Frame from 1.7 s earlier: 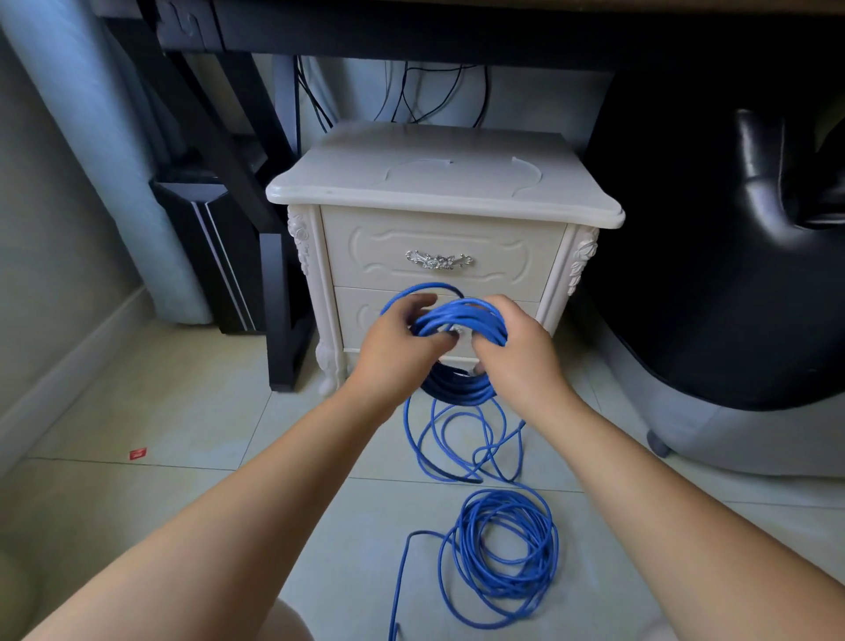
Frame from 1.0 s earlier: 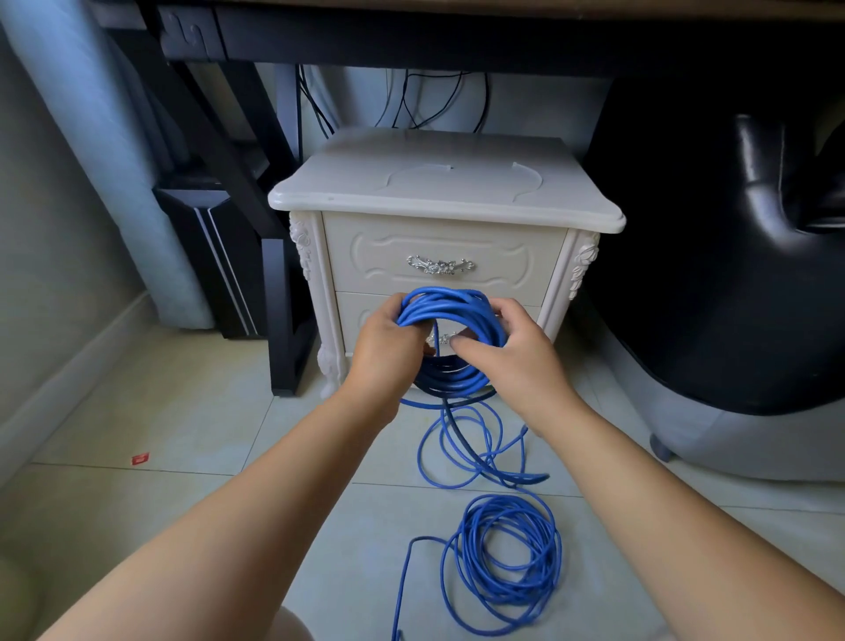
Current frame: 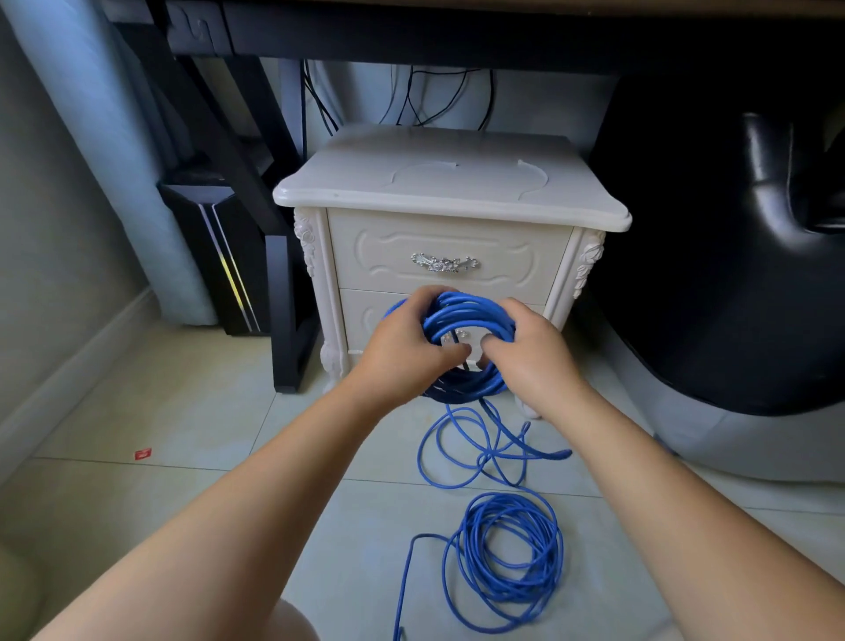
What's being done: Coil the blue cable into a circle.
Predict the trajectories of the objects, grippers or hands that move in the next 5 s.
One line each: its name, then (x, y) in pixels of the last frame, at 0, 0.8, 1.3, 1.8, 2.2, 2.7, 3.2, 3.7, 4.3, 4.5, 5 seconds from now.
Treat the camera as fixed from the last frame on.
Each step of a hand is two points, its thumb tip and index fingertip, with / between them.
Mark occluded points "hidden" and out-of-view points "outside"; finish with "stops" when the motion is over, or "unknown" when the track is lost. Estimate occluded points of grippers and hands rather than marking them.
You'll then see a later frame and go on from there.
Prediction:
blue cable: (467, 313) (466, 302) (473, 293) (516, 297) (491, 321) (461, 342) (454, 430) (470, 366) (452, 302) (458, 295) (474, 313)
left hand: (462, 341)/(461, 292) (444, 316)/(454, 316) (471, 316)/(462, 312) (457, 341)/(471, 346) (467, 300)/(473, 300) (462, 315)/(451, 345) (480, 339)/(484, 358) (446, 358)/(459, 339) (439, 328)/(459, 293) (438, 323)/(457, 283) (459, 339)/(458, 281)
right hand: (491, 338)/(479, 325) (459, 344)/(466, 327) (483, 333)/(487, 330) (531, 308)/(525, 311) (505, 355)/(503, 354) (469, 386)/(468, 391) (461, 384)/(453, 379) (501, 325)/(494, 342) (459, 340)/(451, 334) (447, 350)/(446, 342) (502, 332)/(490, 321)

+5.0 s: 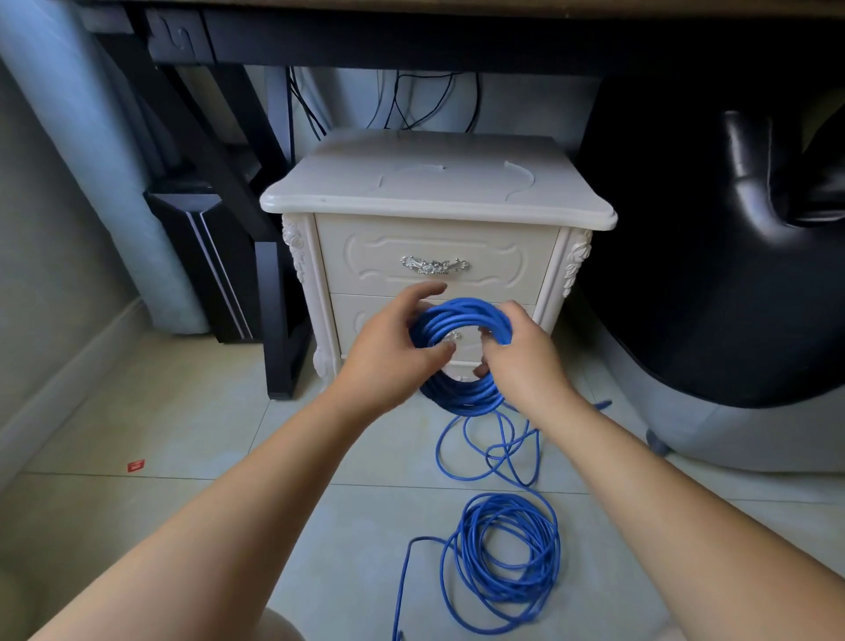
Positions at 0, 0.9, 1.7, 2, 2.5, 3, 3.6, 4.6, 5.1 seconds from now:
blue cable: (462, 315) (442, 283) (466, 302) (454, 335) (440, 287) (451, 288) (463, 317) (461, 333) (457, 313)
left hand: (447, 341)/(445, 284) (413, 322)/(423, 305) (449, 338)/(449, 289) (425, 341)/(458, 300) (410, 317)/(417, 304) (431, 316)/(432, 313) (440, 325)/(453, 312) (451, 347)/(448, 276) (432, 321)/(437, 321)
right hand: (491, 333)/(478, 322) (434, 337)/(456, 329) (480, 330)/(462, 304) (452, 344)/(454, 300) (443, 340)/(463, 324) (463, 340)/(468, 317) (470, 332)/(474, 297) (484, 351)/(474, 332) (460, 331)/(472, 298)

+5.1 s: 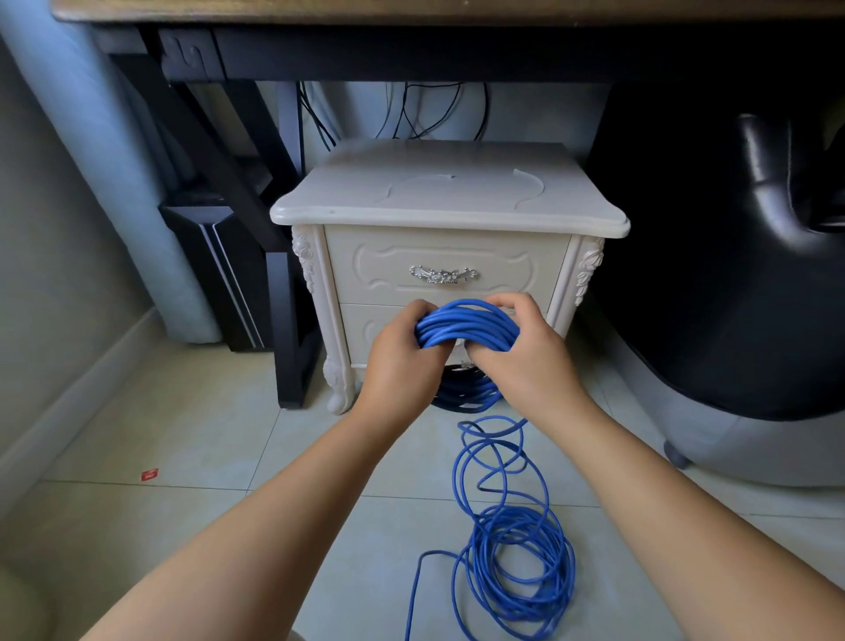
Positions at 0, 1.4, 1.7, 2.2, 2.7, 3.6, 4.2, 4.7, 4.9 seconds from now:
blue cable: (466, 325) (466, 338) (456, 297) (469, 301) (464, 358) (466, 297) (463, 330) (482, 303) (495, 311)
left hand: (440, 333)/(445, 334) (447, 349)/(457, 335) (437, 314)/(436, 307) (457, 335)/(449, 338) (447, 366)/(466, 349) (457, 328)/(448, 322) (437, 330)/(454, 316) (475, 318)/(471, 322) (469, 303)/(490, 329)
right hand: (469, 343)/(481, 309) (482, 351)/(470, 321) (461, 341)/(480, 320) (477, 352)/(480, 334) (474, 368)/(468, 351) (470, 355)/(480, 328) (458, 356)/(464, 328) (489, 324)/(494, 316) (529, 310)/(531, 308)

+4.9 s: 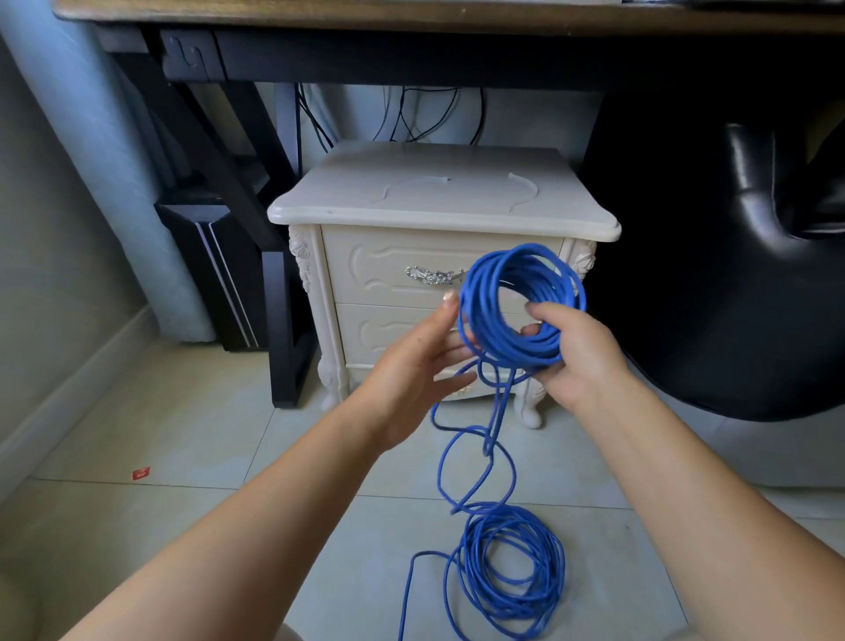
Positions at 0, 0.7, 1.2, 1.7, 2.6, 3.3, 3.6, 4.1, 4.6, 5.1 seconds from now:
blue cable: (488, 311) (510, 324) (491, 336) (475, 366) (453, 339) (471, 319) (469, 343) (470, 307) (448, 291) (468, 335)
left hand: (464, 302)/(484, 328) (443, 351)/(450, 339) (459, 363)/(494, 344) (456, 376)/(456, 343) (436, 345)/(449, 335) (458, 354)/(454, 310) (452, 359)/(473, 328) (447, 322)/(449, 317) (423, 312)/(424, 313) (457, 364)/(464, 304)
right hand: (522, 311)/(524, 308) (547, 323)/(554, 317) (496, 344)/(505, 331) (465, 389)/(454, 355) (463, 329)/(471, 283) (486, 356)/(490, 350) (459, 366)/(461, 330) (497, 268)/(486, 336) (437, 343)/(451, 344) (489, 364)/(481, 347)

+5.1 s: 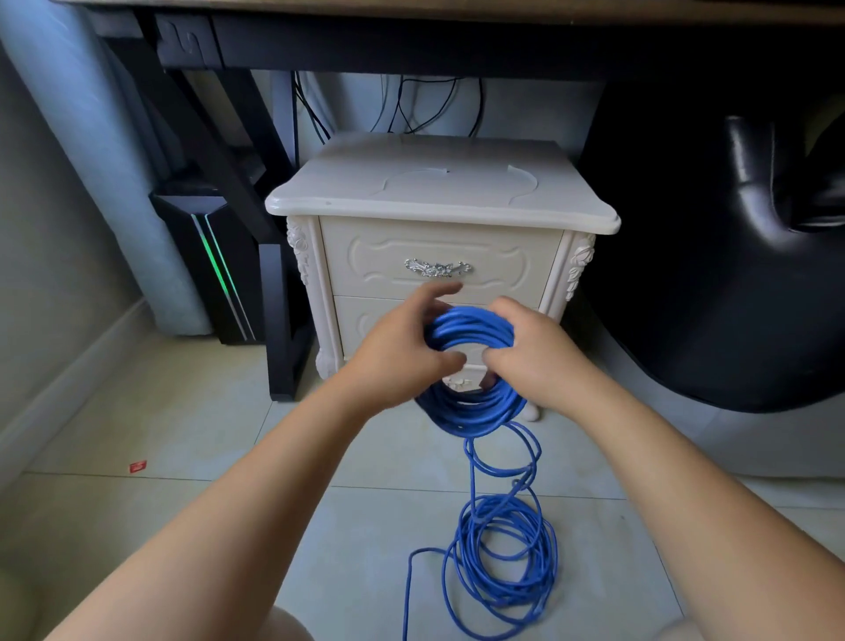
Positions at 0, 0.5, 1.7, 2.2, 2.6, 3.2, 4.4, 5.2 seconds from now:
blue cable: (469, 326) (458, 301) (465, 322) (439, 287) (451, 295) (459, 345) (463, 311) (494, 314)
left hand: (458, 355)/(465, 296) (440, 311)/(444, 303) (440, 327)/(442, 328) (414, 301)/(414, 305) (432, 324)/(431, 326) (445, 355)/(465, 309) (431, 323)/(456, 351) (457, 357)/(459, 342)
right hand: (490, 355)/(482, 338) (452, 344)/(466, 327) (467, 356)/(466, 326) (440, 336)/(457, 319) (456, 352)/(464, 339) (464, 363)/(455, 330) (501, 330)/(508, 324) (537, 339)/(541, 321)

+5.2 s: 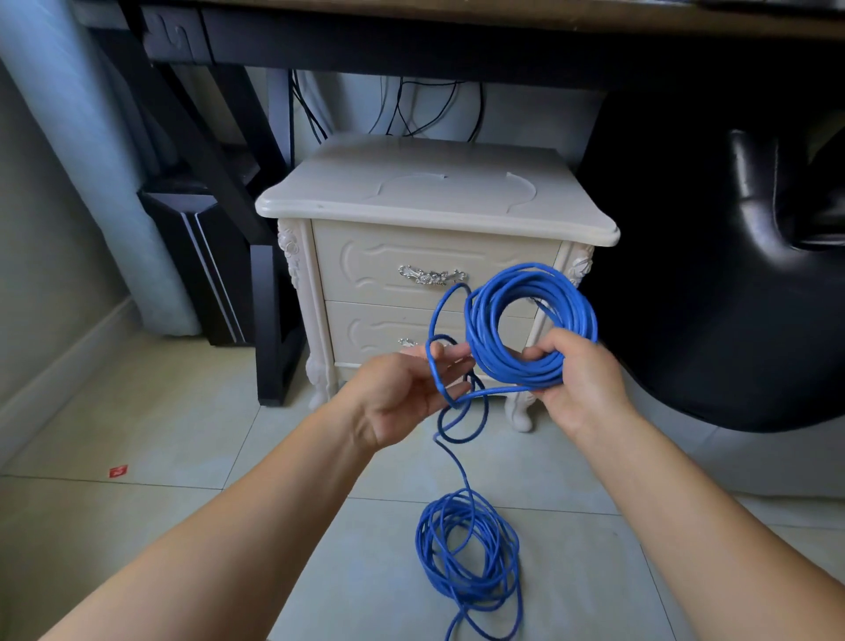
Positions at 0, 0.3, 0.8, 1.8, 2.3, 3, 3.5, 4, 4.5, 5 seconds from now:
blue cable: (488, 328) (490, 318) (460, 368) (439, 309) (447, 299) (455, 339) (447, 298) (462, 313) (452, 348) (434, 307)
left hand: (449, 371)/(451, 356) (468, 345)/(464, 318) (443, 381)/(460, 359) (416, 326)/(425, 293) (434, 327)/(440, 300) (434, 341)/(445, 322) (418, 330)/(421, 324) (444, 351)/(447, 304) (429, 352)/(453, 311) (416, 339)/(410, 327)
right hand: (532, 355)/(537, 336) (513, 378)/(510, 355) (462, 394)/(466, 363) (438, 353)/(470, 284) (448, 350)/(453, 327) (460, 357)/(465, 319) (444, 350)/(472, 318) (482, 353)/(471, 314) (451, 364)/(458, 309) (429, 360)/(449, 350)

